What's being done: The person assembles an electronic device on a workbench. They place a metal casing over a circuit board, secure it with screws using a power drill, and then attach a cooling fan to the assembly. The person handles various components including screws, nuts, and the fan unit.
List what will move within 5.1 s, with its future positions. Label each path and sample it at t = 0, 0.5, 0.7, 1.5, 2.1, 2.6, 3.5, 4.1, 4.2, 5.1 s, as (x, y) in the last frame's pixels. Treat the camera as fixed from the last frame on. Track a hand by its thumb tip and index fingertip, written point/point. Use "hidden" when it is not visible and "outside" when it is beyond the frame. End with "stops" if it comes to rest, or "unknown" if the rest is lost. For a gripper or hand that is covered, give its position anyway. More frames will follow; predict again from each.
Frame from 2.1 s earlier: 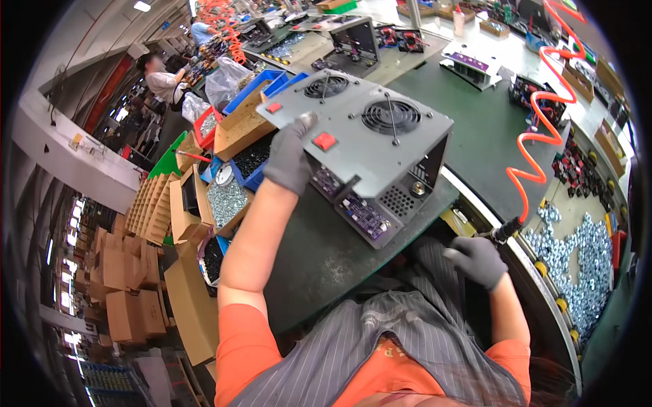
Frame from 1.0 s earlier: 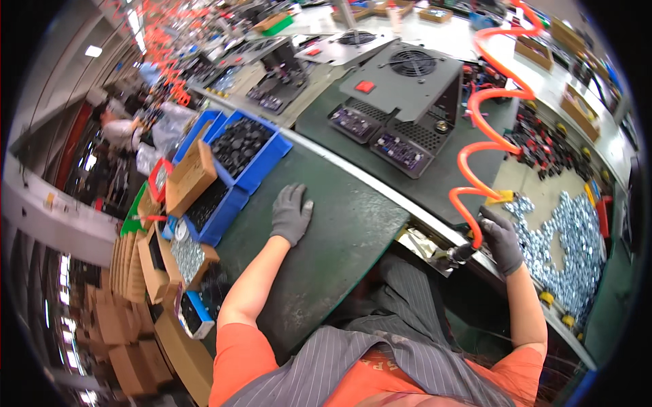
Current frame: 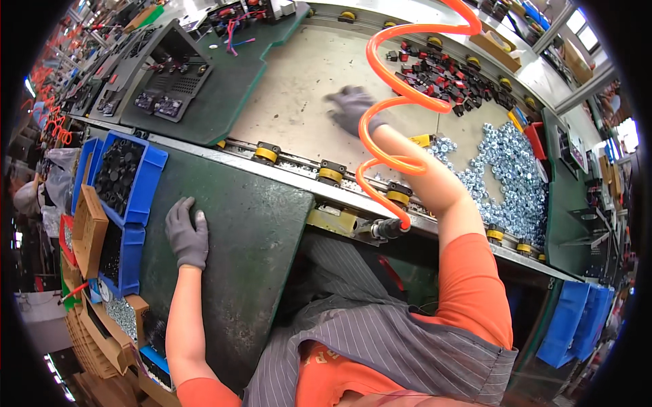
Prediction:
grey metal casing with round hole: hidden hidden hidden (269, 85) (269, 85) (269, 85) (269, 85) (269, 85) (269, 85) (252, 76)
green conveyor pallet: (568, 198) (568, 198) (568, 198) (575, 215) (558, 197) (478, 156) (285, 87) stops
red and black rocker switches: hidden hidden hidden hidden hidden (426, 180) (483, 197) hidden hidden (393, 130)
left hand: (199, 214)/(190, 201) (198, 214)/(189, 201) (198, 209)/(191, 196) (188, 211)/(182, 199) (192, 211)/(186, 199) (195, 212)/(189, 200) (202, 210)/(197, 200) (203, 209)/(197, 200) (203, 209)/(198, 200) (351, 88)/(307, 68)
right hand: (333, 107)/(328, 98) (393, 106)/(391, 91) (394, 108)/(391, 95) (549, 216)/(557, 216) (517, 200)/(526, 194) (415, 185)/(413, 171) (474, 194)/(473, 183) (429, 168)/(424, 160) (422, 165)/(418, 159) (387, 135)/(384, 124)

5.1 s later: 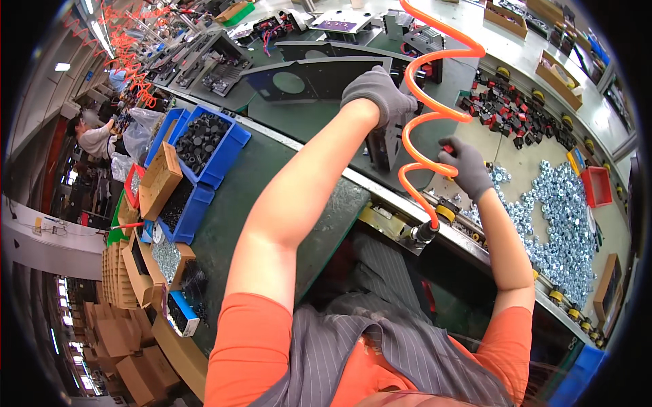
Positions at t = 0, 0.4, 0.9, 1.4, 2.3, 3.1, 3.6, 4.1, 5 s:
grey metal casing with round hole: (331, 83) (300, 128) (277, 249) (250, 259) (260, 256) stops
grey metal casing with round hole: (346, 56) (324, 111) (288, 247) (275, 255) (301, 211) (285, 211) stops
red and black rocker switches: (448, 150) (430, 146) (407, 143) stops
left hand: (414, 106)/(379, 84) (324, 171)/(308, 140) (290, 326)/(275, 293) (303, 333)/(282, 313) (267, 311)/(271, 296) (291, 317)/(262, 290) (190, 287)/(185, 276) (205, 291)/(190, 281) (254, 272)/(242, 251)
right hand: (443, 154)/(443, 144) (406, 136)/(407, 114) (448, 114)/(448, 103) (397, 262)/(385, 243) (369, 197)/(357, 188) (333, 208)/(329, 191) (337, 205)/(330, 189) (336, 206)/(331, 190) (256, 197)/(257, 164)

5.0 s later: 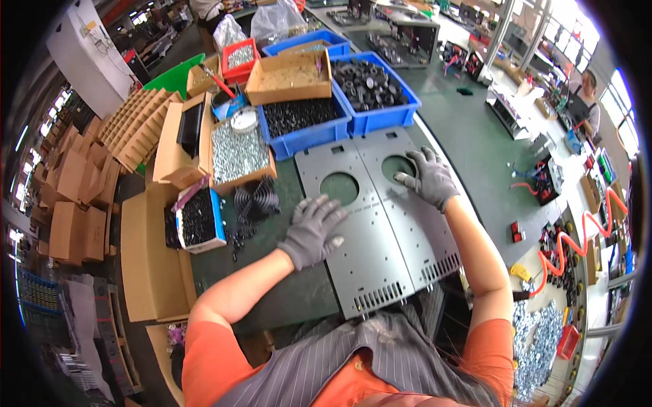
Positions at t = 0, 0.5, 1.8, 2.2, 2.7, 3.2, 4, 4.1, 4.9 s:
handful of black rubber feet: hidden hidden (371, 92) (373, 94) (397, 81) (373, 227) stops
black rubber foot: hidden hidden hidden hidden hidden hidden (407, 248) (408, 245) (415, 231)
left hand: (340, 240)/(344, 211) (345, 241)/(347, 217) (345, 238)/(347, 216) (344, 237)/(347, 215) (344, 236)/(347, 214) (345, 237)/(345, 207) (370, 248)/(379, 225) (364, 249)/(373, 228) (258, 167)/(254, 153)
right hand: (398, 178)/(413, 153) (377, 96)/(398, 72) (370, 100)/(369, 85) (371, 101)/(368, 89) (395, 74)/(394, 68) (377, 244)/(364, 229) (406, 259)/(413, 232) (408, 258)/(409, 239) (460, 310)/(458, 313)

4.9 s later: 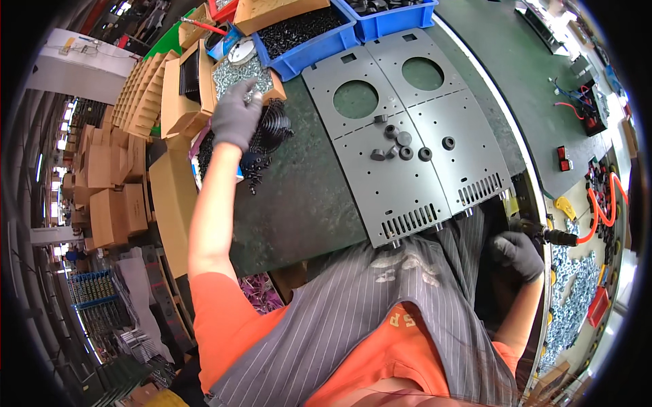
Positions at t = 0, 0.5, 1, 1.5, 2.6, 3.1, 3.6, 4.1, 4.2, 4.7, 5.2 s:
pneumatic screwdriver: (545, 234) (535, 228) (538, 226) (535, 232) (502, 215) (487, 227) (502, 190) (494, 220) (489, 226) (412, 244) (379, 238)
black rubber foot: (377, 155) (377, 155) (377, 155) (377, 155) (377, 155) (377, 155) (377, 155) (371, 171) (367, 187) (382, 234) (382, 232)
handful of silver screws: hidden hidden (234, 88) (224, 82) (365, 194) (375, 213) hidden hidden hidden hidden hidden
left hand: (263, 94)/(257, 81) (258, 85)/(247, 78) (232, 72)/(236, 72) (218, 71)/(221, 67) (363, 169)/(382, 165) (380, 188)/(401, 187) (366, 130)/(365, 130) (382, 180)/(376, 158) (378, 195)/(372, 175) (393, 242)/(387, 219) (392, 239)/(386, 223)
right hand: (502, 242)/(500, 244) (526, 236)/(534, 223) (523, 234)/(529, 220) (519, 233)/(529, 214) (518, 202)/(532, 160) (476, 225)/(509, 179) (523, 170)/(528, 129) (501, 207)/(512, 153) (492, 221)/(506, 164) (404, 225)/(420, 186) (379, 227)/(388, 205)

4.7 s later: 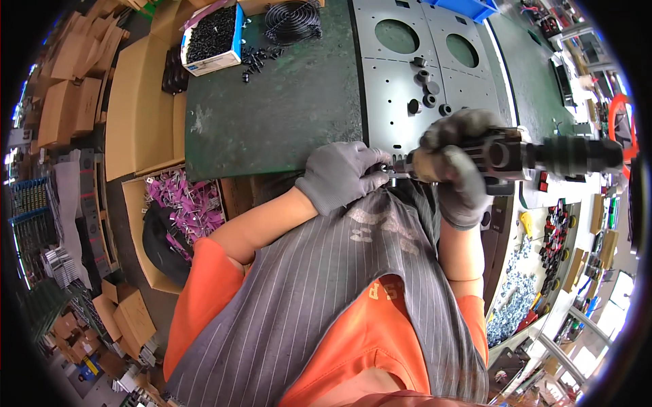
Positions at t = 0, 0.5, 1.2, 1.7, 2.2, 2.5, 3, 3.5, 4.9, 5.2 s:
pneumatic screwdriver: (494, 156) (476, 145) (423, 111) (493, 125) (555, 173) (552, 188) (550, 178) (546, 188) (540, 173) (551, 181)
black rubber foot: (414, 106) (414, 106) (414, 106) (414, 106) (414, 106) (414, 106) (423, 105) (431, 158) hidden (440, 166)
handful of silver screws: hidden hidden hidden (338, 123) (383, 158) (388, 165) hidden hidden hidden hidden
left hand: (388, 182)/(385, 157) (386, 178)/(382, 161) (356, 126)/(366, 117) (347, 98)/(362, 102) (398, 132)/(418, 137) (409, 139)/(427, 150) (423, 119)/(424, 106) (432, 166)/(434, 148) (435, 107)/(441, 109) (439, 124)/(446, 123)
right hand: (446, 151)/(476, 120) (419, 145)/(447, 122) (384, 155)/(396, 116) (431, 150)/(451, 104) (520, 182)/(543, 140) (519, 205)/(540, 156) (550, 187)/(554, 148) (518, 179)/(538, 156) (518, 172)/(532, 138) (543, 183)/(552, 138)

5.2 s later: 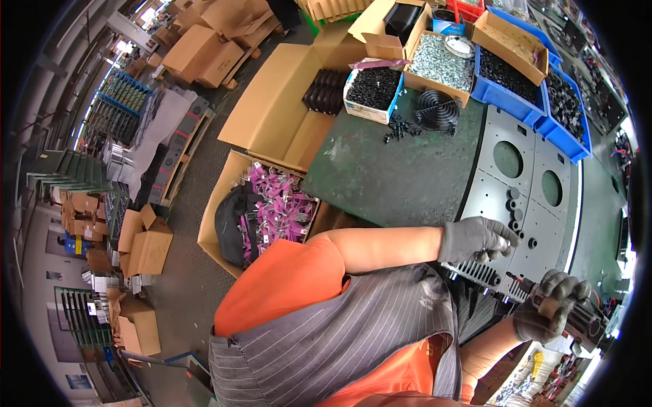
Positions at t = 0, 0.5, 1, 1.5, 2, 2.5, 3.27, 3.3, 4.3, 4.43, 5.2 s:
pneumatic screwdriver: (568, 313) (567, 318) (566, 318) (570, 333) (570, 319) (561, 292) (575, 316) (575, 317) (576, 338) (576, 348) (582, 314)
black rubber foot: (520, 235) (520, 235) (520, 235) (512, 231) (496, 284) (490, 282) (483, 279) (483, 279) (483, 279) (483, 279) hidden
black rubber foot: (533, 243) (533, 243) (533, 243) (533, 243) (533, 243) (533, 243) (533, 243) (533, 243) (530, 241) (531, 251) (536, 299)
left hand: (508, 244)/(513, 245) (510, 260)/(512, 273) (506, 280)/(504, 285) (512, 239)/(518, 226) (502, 291)/(505, 279) (507, 293)/(502, 278) (513, 233)/(511, 245) (513, 236)/(507, 251) (527, 248)/(529, 236) (529, 252)/(532, 241) (533, 306)/(534, 296)
right hand: (561, 313)/(583, 279) (563, 324)/(583, 292) (568, 330)/(578, 299) (566, 332)/(580, 309) (553, 301)/(573, 292) (533, 288)/(554, 273) (562, 318)/(587, 284) (562, 320)/(591, 283) (575, 335)/(589, 315) (574, 342)/(588, 324) (569, 295)/(581, 292)

